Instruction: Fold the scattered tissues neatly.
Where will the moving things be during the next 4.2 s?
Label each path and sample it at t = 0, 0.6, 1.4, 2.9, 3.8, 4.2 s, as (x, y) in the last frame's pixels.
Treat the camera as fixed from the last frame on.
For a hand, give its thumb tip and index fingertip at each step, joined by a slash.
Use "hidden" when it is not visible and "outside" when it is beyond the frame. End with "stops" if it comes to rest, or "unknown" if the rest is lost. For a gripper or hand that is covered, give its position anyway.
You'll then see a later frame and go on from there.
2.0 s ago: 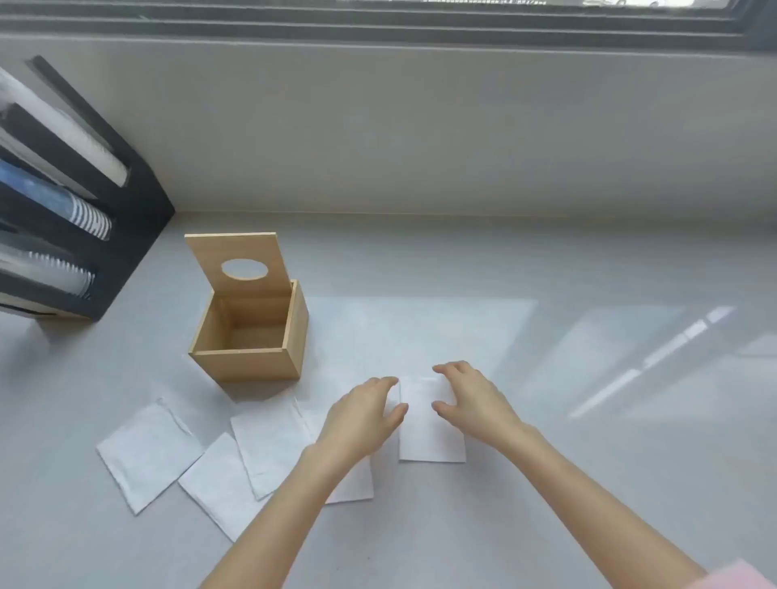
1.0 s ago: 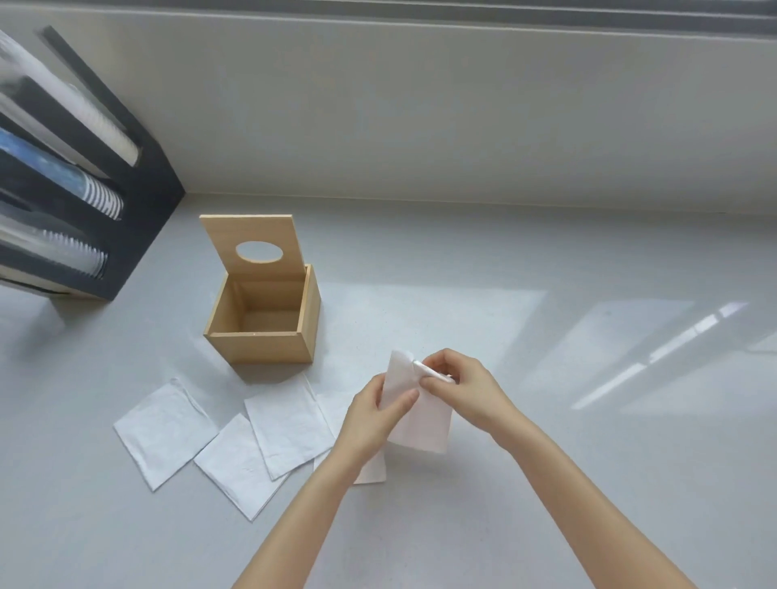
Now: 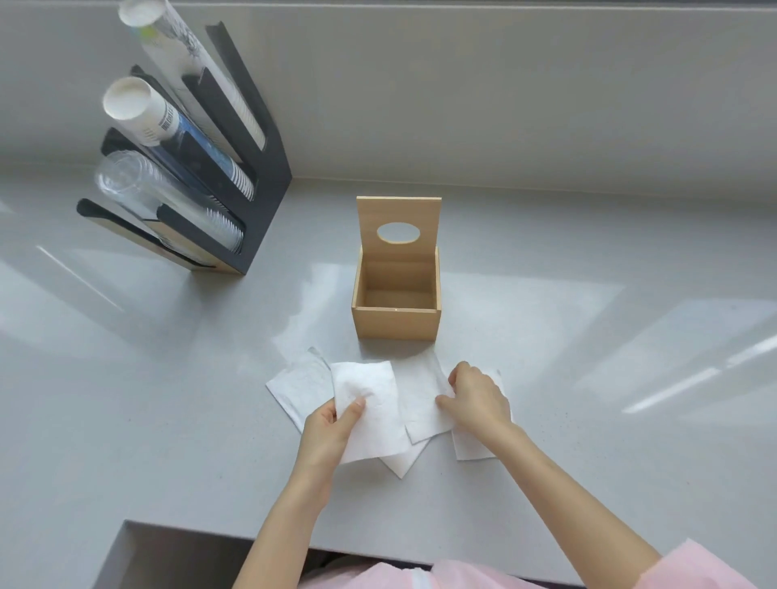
white tissue: (421, 395) (402, 358) (382, 386) hidden hidden hidden
white tissue: (480, 423) (480, 423) (480, 423) (344, 400) (261, 393) (268, 396)
white tissue: (305, 390) (305, 390) (305, 390) (305, 390) (322, 395) (317, 337)
left hand: (364, 395)/(375, 397) (365, 387)/(383, 382) (376, 386)/(396, 381) (315, 381)/(344, 374) (246, 387)/(260, 381) (253, 392)/(270, 385)
right hand: (446, 390)/(456, 380) (421, 350)/(414, 350) (410, 382)/(410, 384) (348, 393)/(348, 391) (327, 381)/(335, 371) (314, 340)/(309, 335)

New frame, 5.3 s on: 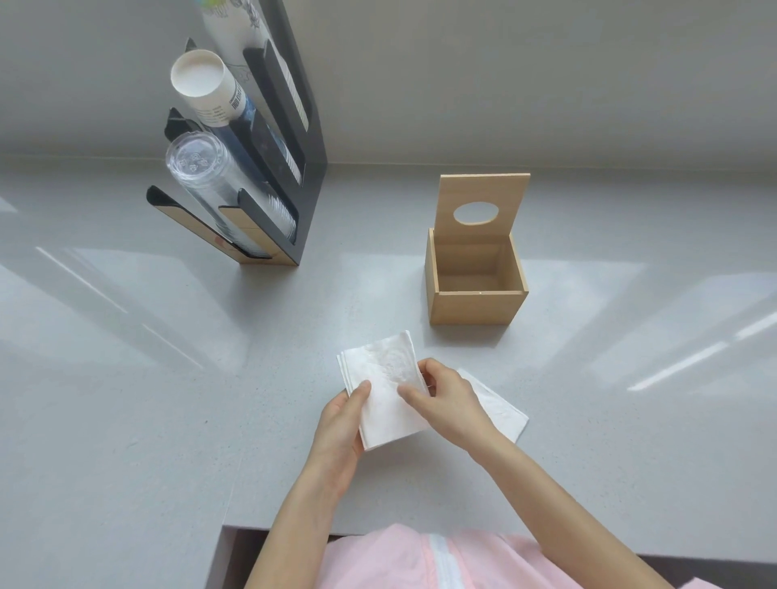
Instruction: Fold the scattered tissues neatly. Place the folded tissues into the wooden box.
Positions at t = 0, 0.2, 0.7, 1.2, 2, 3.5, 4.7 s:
white tissue: (490, 410) (490, 410) (482, 416) (461, 386) (404, 399) (499, 338) (479, 279)
left hand: (370, 380)/(393, 379) (368, 383)/(388, 383) (370, 382)/(389, 378) (369, 384)/(391, 382) (385, 379)/(409, 377) (458, 321)/(456, 316) (444, 268)/(448, 255)
right hand: (409, 377)/(407, 376) (455, 372)/(457, 359) (477, 396)/(485, 383) (444, 359)/(438, 359) (412, 370)/(414, 368) (527, 339)/(530, 331) (513, 261)/(498, 267)

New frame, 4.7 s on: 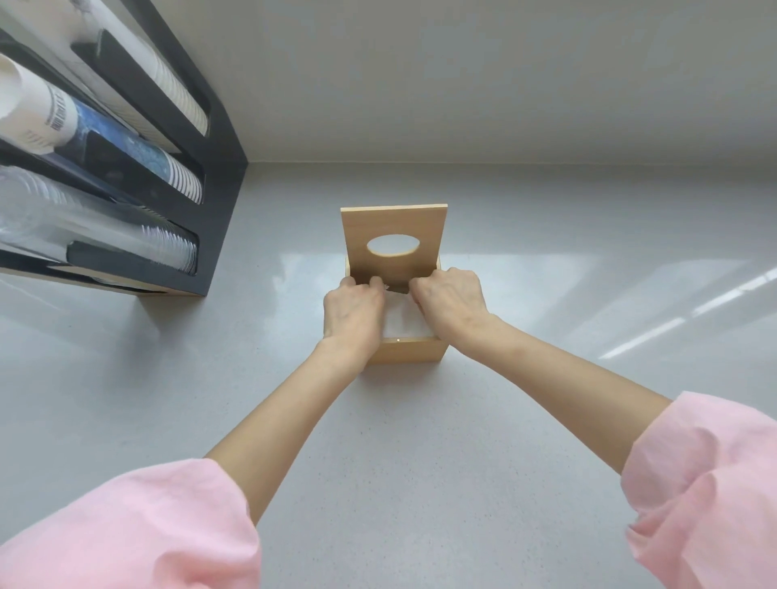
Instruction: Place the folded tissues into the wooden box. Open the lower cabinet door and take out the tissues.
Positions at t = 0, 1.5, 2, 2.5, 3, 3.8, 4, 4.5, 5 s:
left hand: (363, 304)/(369, 287) (376, 340)/(377, 303) (339, 449)/(326, 398) outside/(337, 547) outside outside/(397, 588) outside/(396, 580) outside outside
right hand: (441, 295)/(426, 300) (410, 345)/(397, 312) (394, 457)/(405, 390) outside/(454, 535) outside outside/(451, 582) outside/(447, 579) outside outside

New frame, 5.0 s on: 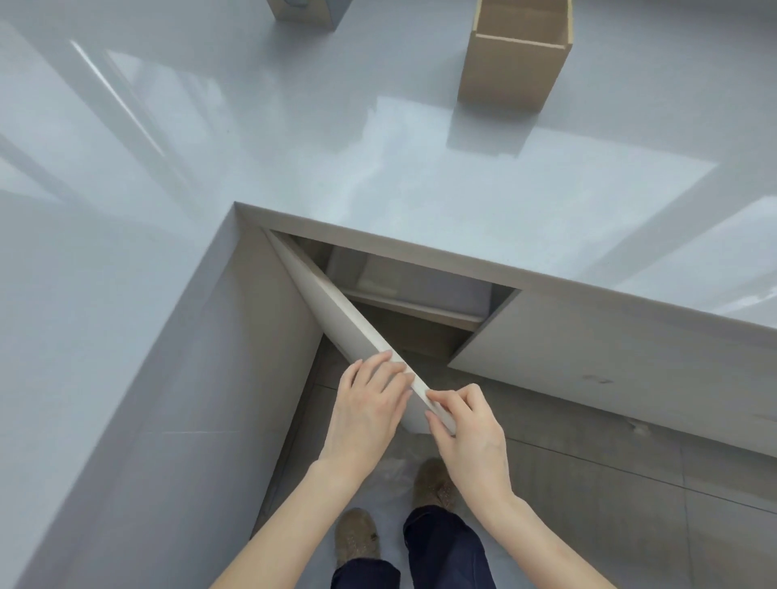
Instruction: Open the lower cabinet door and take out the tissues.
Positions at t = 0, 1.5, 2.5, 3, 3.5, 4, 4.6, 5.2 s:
white cabinet door: (348, 334) (267, 363) (230, 299) stops
stack of white tissues: (381, 277) (381, 277) (381, 277) (381, 277) (378, 267) (375, 262) (358, 304) (294, 271)
left hand: (404, 399)/(409, 386) (287, 402)/(292, 372) (367, 313)/(350, 279) (372, 286)/(356, 265) (377, 263)/(361, 262) (376, 264)/(368, 259) (358, 306)/(354, 303) (326, 273)/(352, 279)
right hand: (426, 417)/(427, 396) (303, 433)/(319, 373) (381, 320)/(387, 284) (392, 289)/(405, 276) (394, 274)/(396, 278) (387, 269)/(392, 265) (373, 333)/(378, 320) (380, 312)/(345, 264)

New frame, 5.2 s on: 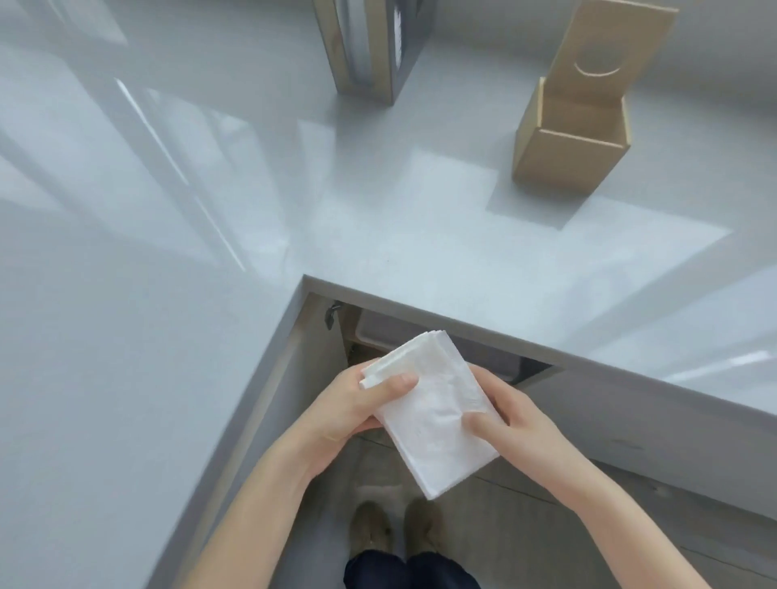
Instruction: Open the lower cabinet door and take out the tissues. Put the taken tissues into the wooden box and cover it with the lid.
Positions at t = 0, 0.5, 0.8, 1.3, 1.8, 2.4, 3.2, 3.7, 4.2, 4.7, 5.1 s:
stack of white tissues: (433, 412) (507, 322) (583, 264) (660, 135) (651, 57) (598, 97) (587, 121) (575, 131) stops
wooden box lid with oval hole: (601, 53) (601, 53) (601, 53) (601, 53) (601, 53) (601, 53) (601, 53) (601, 53) (601, 53) (602, 59) (597, 86)
left hand: (421, 378)/(432, 374) (450, 293)/(465, 278) (538, 248)/(536, 241) (580, 150)/(597, 155) (579, 77)/(575, 84) (552, 92)/(541, 103) (560, 118)/(554, 120) (560, 128)/(540, 144) (597, 24)/outside (597, 7)/(596, 23) (573, 89)/(585, 90)
right hand: (471, 418)/(432, 363) (529, 346)/(506, 318) (576, 293)/(558, 279) (659, 174)/(645, 168) (665, 87)/(657, 82) (627, 114)/(613, 103) (613, 115)/(589, 111) (600, 142)/(577, 157) (657, 24)/outside (659, 29)/(638, 29) (636, 102)/(618, 92)

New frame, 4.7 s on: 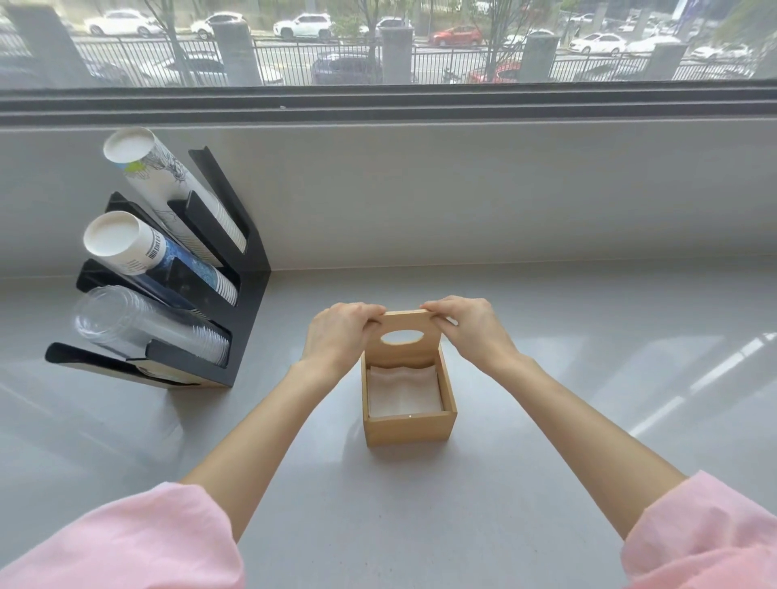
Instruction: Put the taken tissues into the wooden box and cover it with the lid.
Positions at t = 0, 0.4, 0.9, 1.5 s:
wooden box lid with oval hole: (402, 336) (405, 366) (403, 381) (402, 384)
left hand: (375, 312)/(384, 313) (380, 389)/(394, 379) (369, 428)/(389, 412) (380, 413)/(382, 385)
right hand: (436, 314)/(421, 308) (442, 382)/(425, 369) (436, 415)/(421, 396) (424, 403)/(415, 375)

